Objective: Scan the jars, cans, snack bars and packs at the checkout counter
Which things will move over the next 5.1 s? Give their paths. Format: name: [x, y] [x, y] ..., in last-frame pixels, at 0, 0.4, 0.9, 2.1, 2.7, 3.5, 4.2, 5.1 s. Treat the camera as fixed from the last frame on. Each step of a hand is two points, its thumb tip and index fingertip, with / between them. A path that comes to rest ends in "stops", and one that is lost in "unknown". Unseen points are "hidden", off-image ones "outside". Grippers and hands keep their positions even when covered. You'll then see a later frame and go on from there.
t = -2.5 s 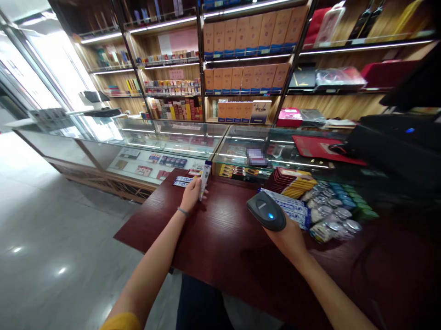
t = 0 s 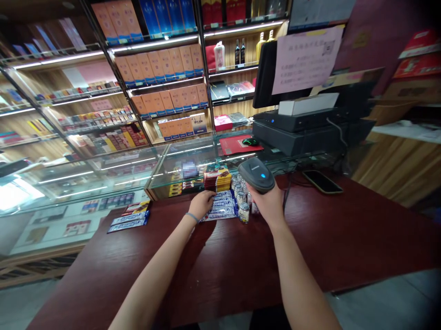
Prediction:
dark gray handheld barcode scanner: [256, 175] [253, 176] [226, 188] [193, 219] [189, 222] [188, 224] [236, 183] [257, 176]
blue and white snack bar: [220, 194] [220, 196] [207, 198] [207, 198] [207, 198] [207, 198] hidden hidden
blue and white snack bar: [126, 226] [126, 226] [126, 226] [136, 226] [144, 224] [145, 222] [202, 197] [217, 196]
left hand: [212, 198]/[218, 195] [209, 199]/[214, 196] [176, 206]/[183, 199] [131, 228]/[139, 220] [148, 222]/[153, 220] [151, 221]/[156, 215] [194, 204]/[198, 198] [205, 200]/[213, 196]
right hand: [247, 184]/[254, 173] [244, 184]/[250, 176] [218, 198]/[223, 187] [193, 227]/[191, 215] [192, 231]/[190, 214] [193, 232]/[191, 219] [229, 193]/[236, 181] [246, 184]/[253, 175]

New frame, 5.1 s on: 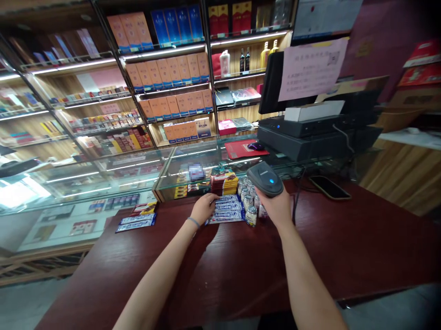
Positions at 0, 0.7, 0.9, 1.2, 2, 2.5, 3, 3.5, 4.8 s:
dark gray handheld barcode scanner: [265, 180] [219, 204] [202, 221] [194, 232] [198, 229] [196, 229] [196, 230] [211, 208] [262, 181]
blue and white snack bar: [226, 198] [197, 206] [197, 206] [197, 206] [197, 206] [197, 206] [197, 206] hidden hidden
blue and white snack bar: [135, 225] [135, 225] [135, 225] [138, 224] [156, 228] [158, 228] [156, 228] [160, 218] [226, 199]
left hand: [212, 203]/[220, 199] [157, 221]/[162, 212] [145, 228]/[151, 218] [141, 231]/[143, 220] [147, 233]/[153, 229] [160, 229]/[164, 228] [160, 229]/[165, 228] [166, 220]/[168, 217] [213, 202]/[216, 198]
right hand: [254, 188]/[262, 179] [215, 214]/[216, 201] [205, 228]/[200, 217] [199, 237]/[193, 229] [201, 235]/[195, 225] [199, 237]/[197, 220] [200, 238]/[197, 226] [212, 217]/[214, 204] [252, 191]/[257, 180]

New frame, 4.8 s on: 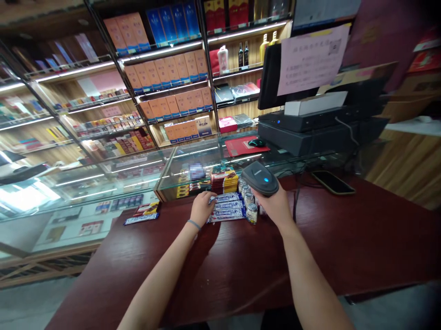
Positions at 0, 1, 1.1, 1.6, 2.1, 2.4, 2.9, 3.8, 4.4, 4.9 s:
dark gray handheld barcode scanner: [260, 179] [195, 212] [194, 212] [196, 218] [191, 221] [192, 222] [208, 209] [272, 202] [267, 199] [245, 188]
blue and white snack bar: [225, 197] [171, 213] [171, 213] [171, 213] [171, 213] [171, 213] hidden hidden hidden hidden
blue and white snack bar: [141, 218] [139, 220] [140, 220] [156, 224] [156, 219] [156, 220] [170, 205] [228, 198] [228, 198] [217, 199]
left hand: [214, 201]/[217, 197] [146, 224]/[145, 213] [147, 224]/[147, 213] [151, 227]/[156, 224] [156, 218]/[161, 219] [156, 219]/[161, 219] [169, 213]/[171, 208] [221, 206]/[224, 202] [221, 205]/[224, 201] [195, 202]/[197, 197]
right hand: [251, 189]/[256, 178] [197, 218]/[192, 207] [195, 219]/[192, 210] [197, 225]/[195, 218] [195, 229]/[192, 213] [197, 231]/[194, 221] [210, 219]/[209, 204] [271, 212]/[269, 205] [267, 208]/[265, 203] [244, 197]/[242, 183]

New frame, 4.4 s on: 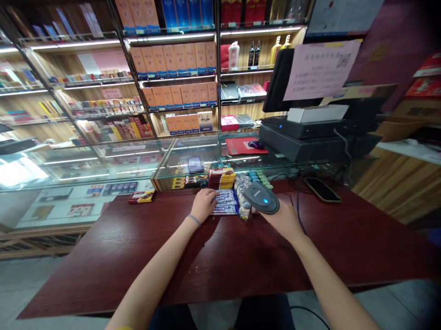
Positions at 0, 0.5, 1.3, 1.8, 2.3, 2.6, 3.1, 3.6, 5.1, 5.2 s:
dark gray handheld barcode scanner: [261, 198] [242, 185] [193, 196] [192, 197] [207, 197] [212, 201] [208, 206] [222, 192] [251, 177] [245, 179]
blue and white snack bar: [224, 193] [214, 193] hidden hidden hidden hidden hidden hidden hidden hidden
red and yellow snack pack: [143, 195] [143, 195] [143, 195] [144, 196] [163, 188] [174, 190] [177, 194] [182, 190] [221, 170] [221, 170]
left hand: [216, 200]/[220, 196] [191, 194]/[194, 190] [145, 204]/[148, 194] [142, 199]/[145, 195] [157, 189]/[160, 192] [176, 196]/[174, 194] [177, 198]/[174, 196] [178, 190]/[179, 190] [203, 181]/[204, 171] [188, 184]/[190, 175]
right hand: [260, 206]/[259, 201] [240, 194]/[240, 180] [196, 204]/[192, 194] [196, 205]/[190, 196] [206, 206]/[205, 196] [212, 209]/[212, 195] [209, 215]/[208, 202] [223, 202]/[223, 188] [244, 184]/[246, 178] [238, 187]/[240, 180]

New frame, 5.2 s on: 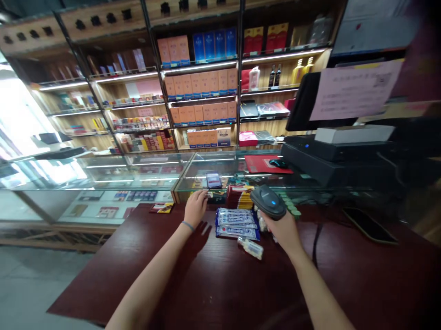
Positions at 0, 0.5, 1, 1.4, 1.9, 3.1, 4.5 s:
dark gray handheld barcode scanner: [268, 202] [230, 219] [219, 230] [222, 227] [225, 223] [248, 206] [292, 197]
red and yellow snack pack: [161, 208] [161, 208] [164, 210] [167, 207] [184, 206] [194, 195] [244, 187]
left hand: [206, 200]/[209, 191] [170, 213]/[167, 204] [173, 214]/[169, 208] [172, 210]/[172, 209] [173, 208]/[183, 204] [192, 197]/[189, 195] [237, 193]/[240, 185]
right hand: [261, 210]/[263, 202] [226, 228]/[228, 213] [218, 240]/[218, 223] [219, 236]/[221, 220] [221, 232]/[225, 219] [245, 217]/[248, 202] [285, 206]/[288, 203]

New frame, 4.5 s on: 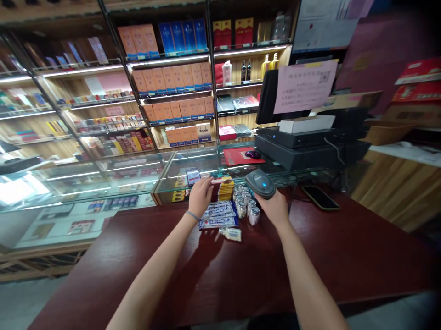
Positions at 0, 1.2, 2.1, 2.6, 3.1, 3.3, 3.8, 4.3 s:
dark gray handheld barcode scanner: [260, 184] [243, 199] [260, 191] [256, 191] [219, 200] [203, 217] [199, 227] [202, 224]
red and yellow snack pack: [220, 181] [217, 183] [224, 180] [212, 185] [169, 205] [164, 208] [165, 208] [147, 203]
left hand: [214, 187]/[216, 179] [186, 220]/[186, 208] [225, 188]/[229, 181] [205, 191]/[208, 185] [166, 209]/[164, 208] [164, 213]/[161, 212] [163, 214]/[161, 212] [145, 210]/[145, 206]
right hand: [255, 193]/[258, 190] [237, 208]/[240, 205] [253, 198]/[256, 199] [250, 198]/[257, 191] [215, 210]/[221, 197] [203, 226]/[205, 211] [201, 237]/[200, 224] [203, 233]/[203, 220]

